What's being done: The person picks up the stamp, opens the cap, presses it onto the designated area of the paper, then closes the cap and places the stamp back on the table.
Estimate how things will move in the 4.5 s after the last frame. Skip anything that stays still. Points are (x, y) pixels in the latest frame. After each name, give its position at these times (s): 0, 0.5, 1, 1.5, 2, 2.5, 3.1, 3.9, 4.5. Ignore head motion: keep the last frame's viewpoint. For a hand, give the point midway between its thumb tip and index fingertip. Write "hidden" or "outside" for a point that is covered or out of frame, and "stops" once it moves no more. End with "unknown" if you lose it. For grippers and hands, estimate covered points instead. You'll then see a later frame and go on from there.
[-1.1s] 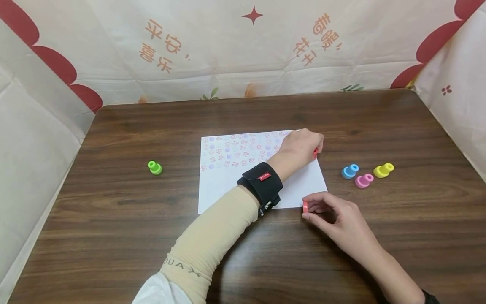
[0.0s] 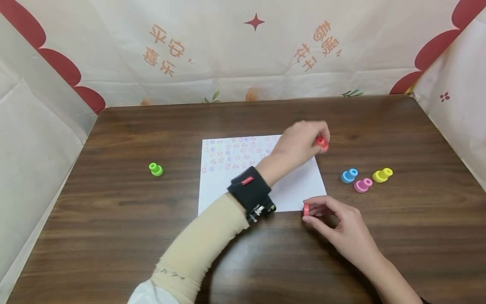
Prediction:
red stamp: (322, 144) (281, 155) (263, 204) (263, 210) (261, 214) (260, 215) stops
red stamp cap: (306, 209) (304, 204) (287, 209) (277, 210) (272, 214) (271, 215) stops
left hand: (330, 145) (289, 156) (269, 203) (271, 210) (270, 215) (271, 216) (271, 218) (270, 221) (264, 219)
right hand: (312, 212) (309, 209) (293, 212) (282, 215) (277, 218) (275, 219) (275, 221) (268, 221) (269, 221)

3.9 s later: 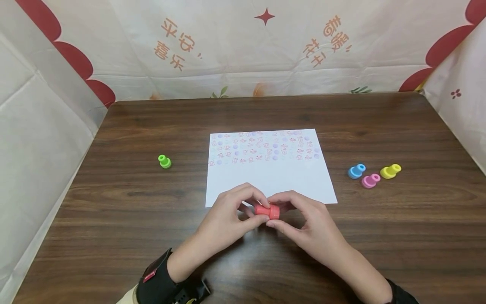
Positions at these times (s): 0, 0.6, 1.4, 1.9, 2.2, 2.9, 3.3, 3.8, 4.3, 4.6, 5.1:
red stamp: (266, 211) (268, 210) (311, 187) (363, 168) (395, 163) (408, 167) (405, 173) (400, 177) (397, 182) stops
red stamp cap: (276, 212) (279, 210) (321, 191) (368, 174) (384, 165) (397, 171) (396, 176) (392, 180) (387, 185) stops
left hand: (277, 213) (272, 211) (248, 198) (228, 189) (219, 186) (210, 183) (208, 182) (202, 181) (189, 170) (177, 157) (167, 150)
right hand: (276, 213) (277, 213) (318, 190) (366, 171) (392, 163) (408, 167) (409, 174) (406, 177) (402, 181) stops

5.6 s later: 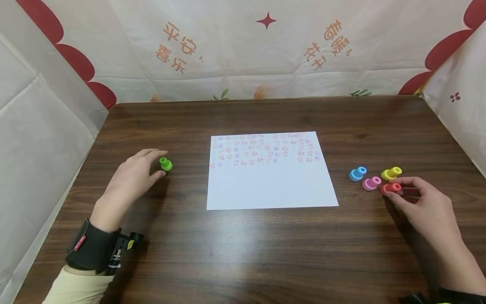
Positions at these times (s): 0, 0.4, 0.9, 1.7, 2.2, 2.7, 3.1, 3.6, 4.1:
green stamp: (165, 163) (162, 167) (158, 174) (159, 173) (164, 174) (165, 175) (168, 173) (172, 173) (176, 171)
green stamp cap: (168, 167) (165, 171) (162, 178) (165, 177) (169, 177) (172, 177) (175, 176) (178, 176) (184, 172)
left hand: (173, 163) (170, 169) (167, 172) (167, 172) (172, 173) (174, 173) (177, 172) (180, 173) (183, 171)
right hand: (398, 187) (398, 187) (401, 186) (412, 176) (391, 171) (379, 170) (372, 171) (368, 171) (361, 169)

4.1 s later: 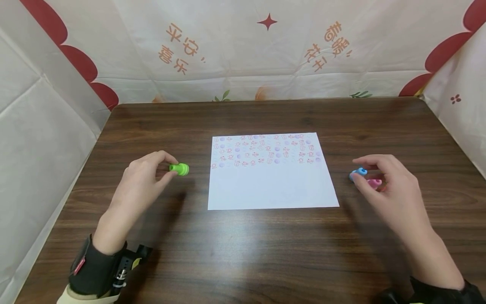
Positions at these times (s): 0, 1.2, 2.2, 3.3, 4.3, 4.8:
green stamp: (178, 169) (188, 165) (206, 167) (229, 180) (243, 190) (248, 192)
green stamp cap: (186, 170) (196, 164) (214, 166) (237, 180) (251, 190) (256, 193)
left hand: (184, 170) (192, 168) (210, 170) (233, 183) (247, 191) (252, 193)
right hand: (362, 169) (340, 170) (318, 172) (284, 184) (269, 191) (267, 195)

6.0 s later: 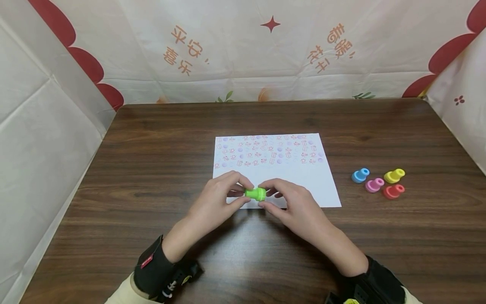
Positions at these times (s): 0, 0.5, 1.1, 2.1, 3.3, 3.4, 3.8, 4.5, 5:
green stamp: (255, 194) (255, 193) (245, 190) (235, 180) (217, 167) (216, 166) (214, 164) (216, 165) (218, 168)
green stamp cap: (264, 194) (263, 193) (271, 190) (276, 190) stops
left hand: (258, 195) (259, 196) (251, 191) (239, 183) (221, 168) (221, 167) (221, 166) (223, 166) (225, 167)
right hand: (266, 196) (267, 196) (276, 193) (282, 193) stops

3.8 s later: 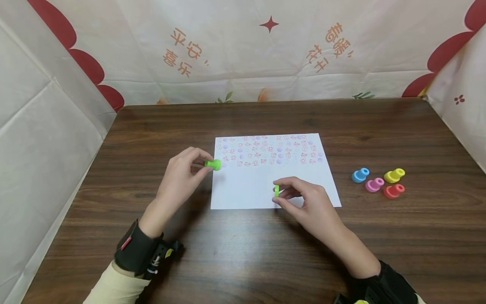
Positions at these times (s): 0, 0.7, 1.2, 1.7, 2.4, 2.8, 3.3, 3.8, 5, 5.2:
left hand: (220, 166) (223, 166) (224, 168) (226, 169) stops

